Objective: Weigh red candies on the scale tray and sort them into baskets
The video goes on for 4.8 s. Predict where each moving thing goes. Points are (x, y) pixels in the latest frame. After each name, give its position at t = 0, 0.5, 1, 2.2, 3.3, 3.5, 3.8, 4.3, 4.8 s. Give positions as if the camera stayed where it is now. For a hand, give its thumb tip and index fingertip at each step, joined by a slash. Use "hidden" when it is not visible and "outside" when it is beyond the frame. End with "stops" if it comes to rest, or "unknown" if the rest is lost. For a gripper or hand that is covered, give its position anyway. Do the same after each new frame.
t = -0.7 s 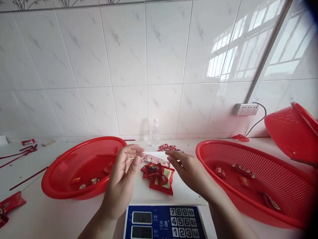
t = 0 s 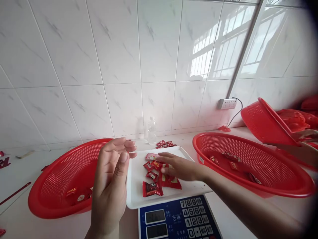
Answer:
large red snack packet with cartoon print: (170, 179) (170, 179) hidden (177, 180) (176, 180) stops
left hand: (124, 150)/(128, 143) (123, 153)/(126, 144) (131, 154)/(136, 147) (141, 156)/(142, 145) (141, 157)/(142, 145) (144, 158)/(145, 145) (151, 160)/(150, 147) (156, 162)/(155, 149) (160, 163)/(160, 151)
right hand: (161, 171)/(153, 160) (158, 173)/(154, 162) (149, 196)/(141, 176) (175, 192)/(164, 171) (170, 167)/(165, 161) (178, 176)/(172, 168) (179, 177)/(174, 171) (189, 187)/(180, 183) (189, 185)/(183, 187)

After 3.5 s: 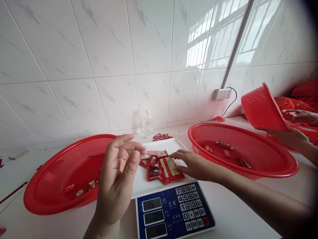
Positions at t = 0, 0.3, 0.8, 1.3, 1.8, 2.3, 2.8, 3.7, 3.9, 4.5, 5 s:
large red snack packet with cartoon print: (171, 170) (171, 170) (172, 168) (170, 168) (175, 155) (164, 149) (173, 140) (169, 136) (168, 137) (170, 138) hidden
left hand: (134, 150)/(135, 137) (141, 152)/(140, 139) (148, 154)/(147, 141) (152, 155)/(152, 143) (163, 159)/(161, 147) (153, 150)/(155, 160) (166, 155)/(172, 153) (163, 154)/(165, 166) (164, 156)/(161, 175) (162, 160)/(161, 179) (162, 159)/(160, 169)
right hand: (173, 166)/(168, 159) (174, 167)/(169, 162) (183, 175)/(174, 172) (183, 174)/(178, 175) (180, 142)/(176, 145) (178, 142)/(165, 142) (170, 148)/(169, 156) (162, 169)/(168, 181) (162, 173)/(168, 182) (164, 172)/(173, 184) (164, 179)/(165, 188)

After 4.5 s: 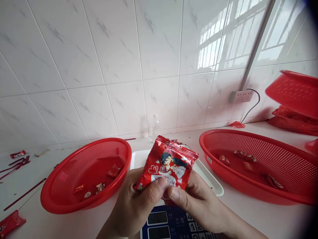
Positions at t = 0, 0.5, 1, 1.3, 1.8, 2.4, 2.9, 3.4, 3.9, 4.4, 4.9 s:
large red snack packet with cartoon print: (168, 167) (164, 169) (174, 160) (177, 158) (183, 168) (230, 154) (233, 165) stops
long pink snack packet: (165, 167) (165, 167) (165, 167) (165, 167) (165, 167) (165, 167) (181, 152) (192, 143) (199, 136) (220, 152) (238, 166)
red and black candy packet: (159, 187) (159, 187) (159, 187) (159, 187) (159, 187) (159, 187) (157, 186) (185, 158) (205, 138) hidden hidden
small red candy with pale label: hidden hidden hidden hidden (160, 181) (160, 181) (160, 181) (160, 181) (160, 181) (160, 181) (169, 177)
left hand: (166, 175)/(165, 196) (166, 174)/(165, 184) (147, 164)/(151, 180) (152, 160)/(154, 177) (133, 160)/(139, 155) (137, 162)/(141, 155) (146, 172)/(150, 163) (143, 171)/(147, 164) (143, 169)/(148, 164) (146, 170)/(151, 165) (150, 173)/(154, 169)
right hand: (167, 192)/(179, 204) (167, 200)/(170, 207) (172, 173)/(172, 197) (174, 163)/(175, 179) (182, 163)/(181, 153) (232, 148)/(233, 139) (151, 196)/(142, 168) (149, 173)/(148, 167) (196, 137)/(197, 136) (197, 161)/(191, 148) (167, 177)/(168, 172)

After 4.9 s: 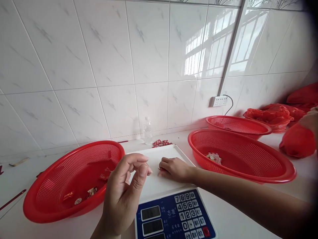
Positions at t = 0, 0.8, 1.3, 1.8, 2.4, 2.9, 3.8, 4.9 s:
red plastic basket: (74, 182) (74, 182) (74, 182) (92, 179) (80, 157) (147, 130) hidden (73, 188)
red packet with gold print: (106, 175) (106, 175) (106, 175) (106, 175) (106, 175) (106, 175) (106, 175) (149, 162)
left hand: (145, 163)/(148, 161) (167, 174)/(171, 174) (30, 219)/(19, 225) (52, 201)/(57, 198) (47, 186)/(39, 186) (112, 173)/(114, 176) unknown
right hand: (159, 175)/(160, 170) (191, 153)/(188, 151) unknown

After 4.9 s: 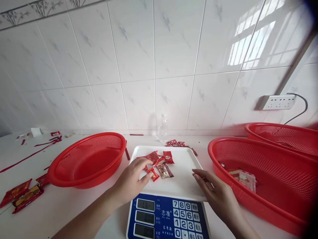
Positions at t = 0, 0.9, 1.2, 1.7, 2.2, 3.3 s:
red packet with gold print: (152, 157) (191, 187) (186, 190) (163, 153) (158, 153) (161, 154)
small red and yellow candy: (154, 175) (154, 175) (154, 175) (154, 175) (154, 175) (163, 186)
red candy with white circle: (168, 157) (168, 157) (168, 157) (168, 157) (168, 157) (170, 170)
left hand: (149, 173)/(154, 166) (193, 191)/(192, 178) (192, 188)/(188, 187) (159, 151)/(156, 145) (164, 167)/(158, 153) (178, 183)/(172, 162)
right hand: (194, 175)/(192, 174) (200, 184)/(197, 198) (197, 189)/(195, 201) (204, 184)/(194, 183) (202, 184)/(194, 183) (199, 182)/(191, 182)

